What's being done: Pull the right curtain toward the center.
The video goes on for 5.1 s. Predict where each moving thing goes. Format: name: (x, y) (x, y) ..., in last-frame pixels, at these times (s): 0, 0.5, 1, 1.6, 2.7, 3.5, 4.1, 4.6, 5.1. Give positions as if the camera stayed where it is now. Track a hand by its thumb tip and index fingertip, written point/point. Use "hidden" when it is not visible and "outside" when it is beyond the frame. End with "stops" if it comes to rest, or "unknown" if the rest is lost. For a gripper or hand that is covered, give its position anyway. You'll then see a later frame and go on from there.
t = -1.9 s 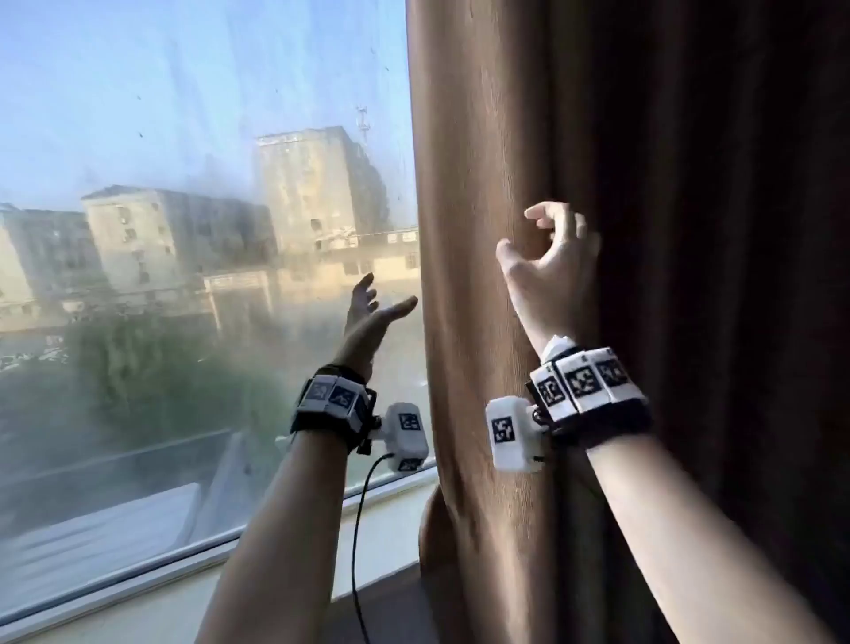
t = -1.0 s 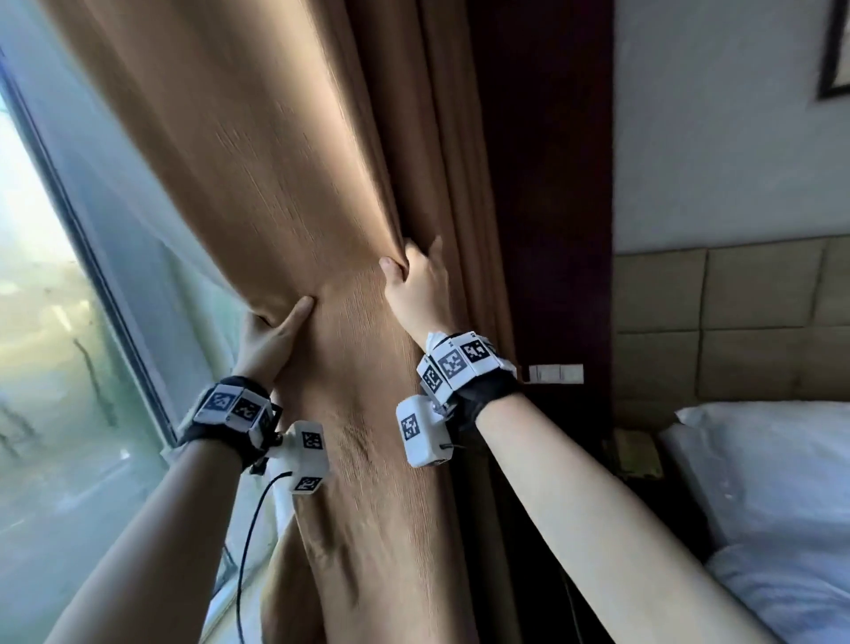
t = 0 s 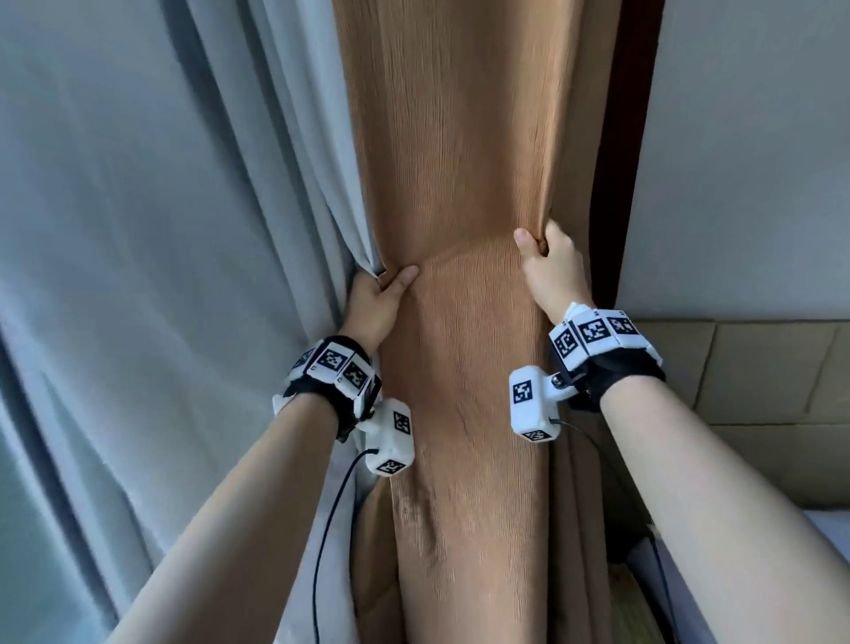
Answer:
brown curtain: (467, 292) (452, 250) (431, 235) (418, 288) (539, 561) hidden hidden hidden hidden
white sheer curtain: (199, 292) (275, 257) (238, 228) (229, 236) (249, 394) (310, 479) (379, 459) (443, 473) (413, 553)
left hand: (414, 266)/(401, 254) (411, 236)/(396, 230) (395, 267)/(387, 264) (364, 483)/(338, 434) (374, 573)/(366, 582) outside (390, 533)/(339, 452) (452, 507)/(438, 506) (369, 570)/(351, 586)
right hand: (520, 229)/(533, 230) (483, 216)/(495, 208) (466, 237)/(472, 231) (334, 446)/(410, 325) (525, 563)/(468, 488) (524, 615)/outside outside (664, 611)/(625, 583) (602, 632)/(581, 590)

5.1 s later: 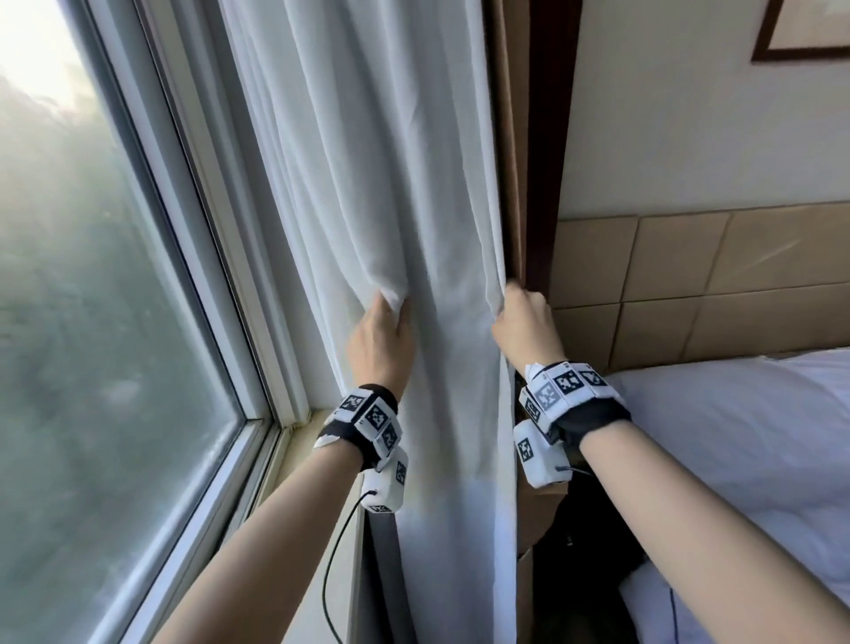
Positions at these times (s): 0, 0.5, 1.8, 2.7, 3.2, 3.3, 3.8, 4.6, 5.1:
white sheer curtain: (425, 292) (435, 305) (452, 312) (436, 317) (461, 326) (469, 334) (473, 337) (445, 326) (464, 342)
left hand: (404, 301)/(395, 315) (408, 336)/(405, 350) (479, 301)/(495, 307) (519, 354)/(519, 342) (450, 295)/(441, 295) (470, 289)/(476, 298) (469, 301)/(479, 305) (515, 369)/(512, 351) (464, 303)/(467, 305)
right hand: (514, 310)/(507, 301) (524, 319)/(520, 311) (494, 316)/(495, 330) (475, 311)/(491, 326) (507, 310)/(517, 316) (500, 311)/(507, 313) (507, 308)/(509, 314) (470, 284)/(481, 311) (504, 335)/(496, 338)

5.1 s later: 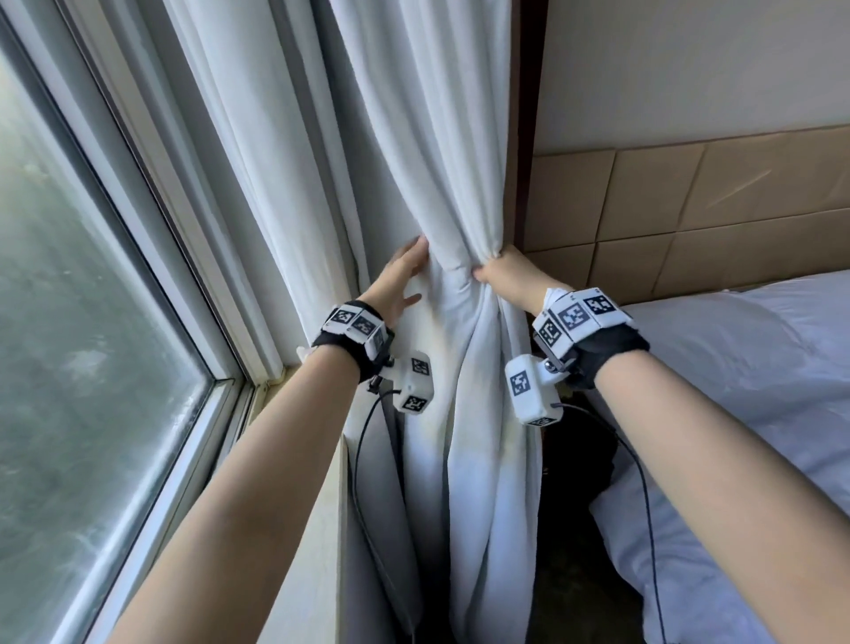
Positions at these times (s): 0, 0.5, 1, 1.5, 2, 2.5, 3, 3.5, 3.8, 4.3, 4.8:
white sheer curtain: (438, 285) (441, 280) (418, 244) (432, 263) (448, 276) (449, 275) (409, 270) (432, 272) (432, 272) (434, 279) (415, 269)
left hand: (436, 244)/(440, 246) (440, 241)/(447, 245) (436, 264)/(435, 282) (523, 322)/(523, 287) (439, 252)/(431, 243) (440, 250)/(450, 250) (463, 299)/(458, 292) (425, 272)/(427, 273) (433, 248)/(450, 257) (412, 251)/(401, 271) (483, 278)/(485, 283)
right hand: (479, 276)/(471, 280) (491, 266)/(479, 261) (490, 267)/(495, 261) (496, 275)/(489, 284) (510, 290)/(509, 276) (499, 274)/(495, 263) (458, 287)/(459, 281) (464, 275)/(483, 270) (467, 296)/(461, 295) (491, 285)/(490, 276) (458, 295)/(460, 284)

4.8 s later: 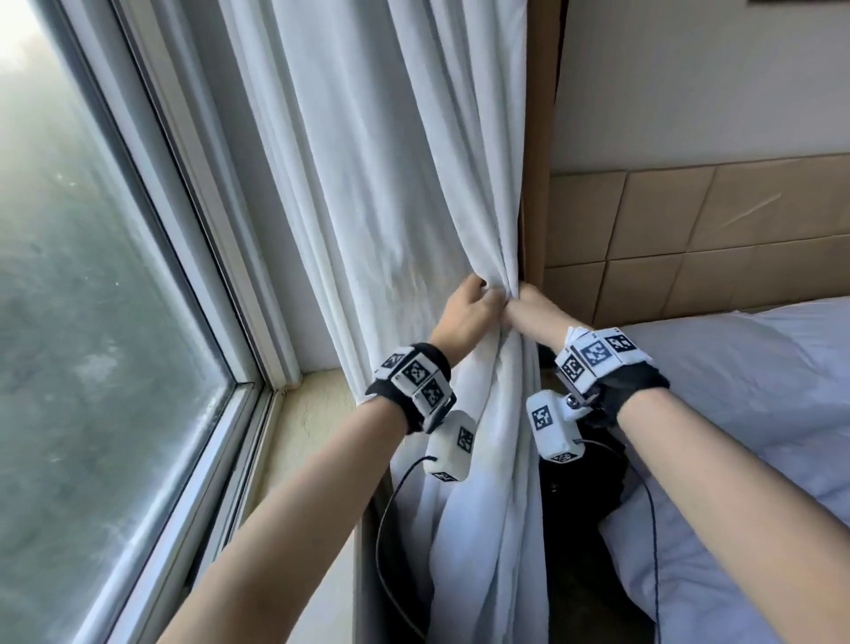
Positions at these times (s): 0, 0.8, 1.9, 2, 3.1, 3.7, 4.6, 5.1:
white sheer curtain: (438, 279) (474, 292) (438, 279) (440, 279) (453, 290) (451, 298) (430, 299) (436, 277)
left hand: (503, 289)/(505, 294) (480, 268)/(500, 272) (510, 288)/(509, 285) (505, 296)/(505, 297) (430, 301)/(431, 296) (445, 268)/(466, 277) (395, 297)/(396, 308) (484, 304)/(479, 305)
right hand: (479, 305)/(479, 294) (514, 334)/(512, 317) (506, 298)/(497, 308) (505, 300)/(502, 298) (486, 311)/(504, 302) (483, 333)/(491, 325) (496, 313)/(497, 301) (486, 307)/(484, 297)

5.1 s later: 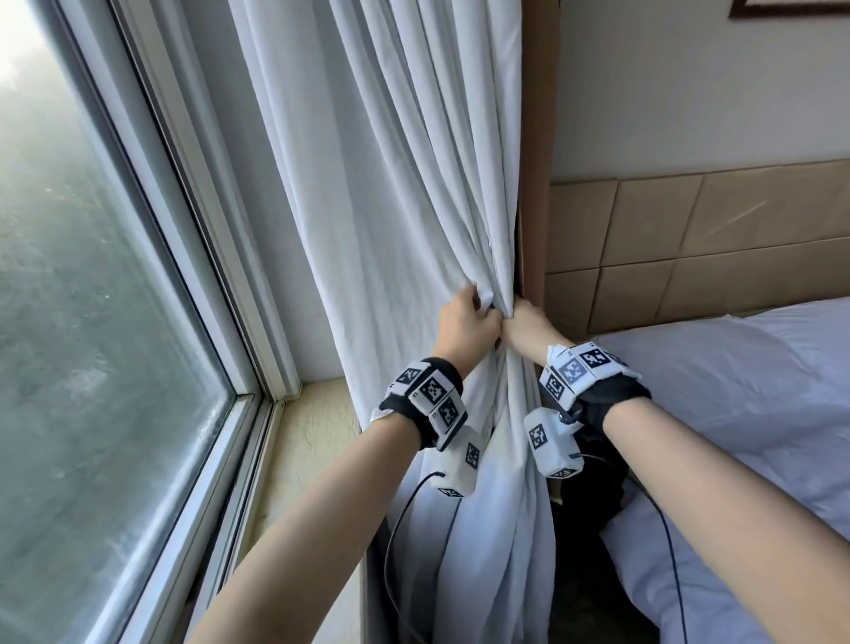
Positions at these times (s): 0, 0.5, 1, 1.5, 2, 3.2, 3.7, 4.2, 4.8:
white sheer curtain: (438, 285) (439, 307) (449, 315) (444, 305) (432, 280) (428, 343) (455, 344) (456, 337) (439, 335)
left hand: (487, 312)/(482, 313) (460, 340)/(465, 332) (442, 293)/(461, 297) (415, 292)/(413, 305) (461, 327)/(451, 321) (391, 326)/(391, 315) (449, 300)/(463, 300) (447, 291)/(448, 299) (474, 316)/(465, 312)
right hand: (489, 314)/(486, 305) (473, 331)/(484, 317) (474, 346)/(483, 334) (485, 339)/(481, 327) (477, 329)/(482, 325) (449, 344)/(454, 350) (483, 343)/(469, 325) (481, 338)/(472, 316) (481, 321)/(486, 320)

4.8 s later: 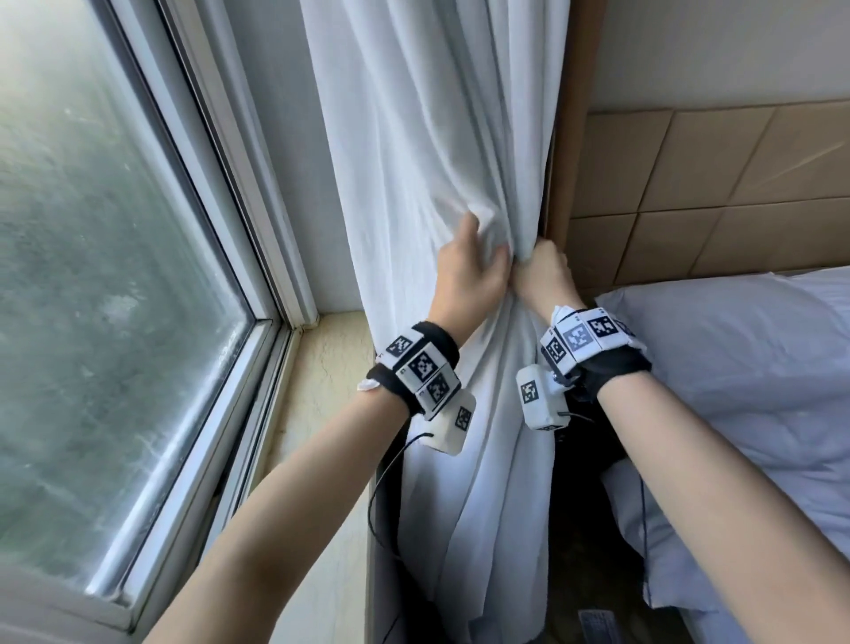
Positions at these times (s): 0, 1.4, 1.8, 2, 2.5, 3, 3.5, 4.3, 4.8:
white sheer curtain: (458, 266) (458, 303) (469, 296) (469, 298) (468, 289) (463, 285) (457, 285) (468, 271) (474, 270)
left hand: (497, 245)/(488, 241) (443, 237)/(417, 224) unknown
right hand: (504, 254)/(509, 254) (472, 268)/(469, 261) (463, 277)/(458, 263) (467, 279)/(461, 261) (482, 263)/(488, 263) (504, 263)/(512, 260) (486, 269)/(484, 276) (488, 276)/(508, 259) (495, 276)/(504, 262)

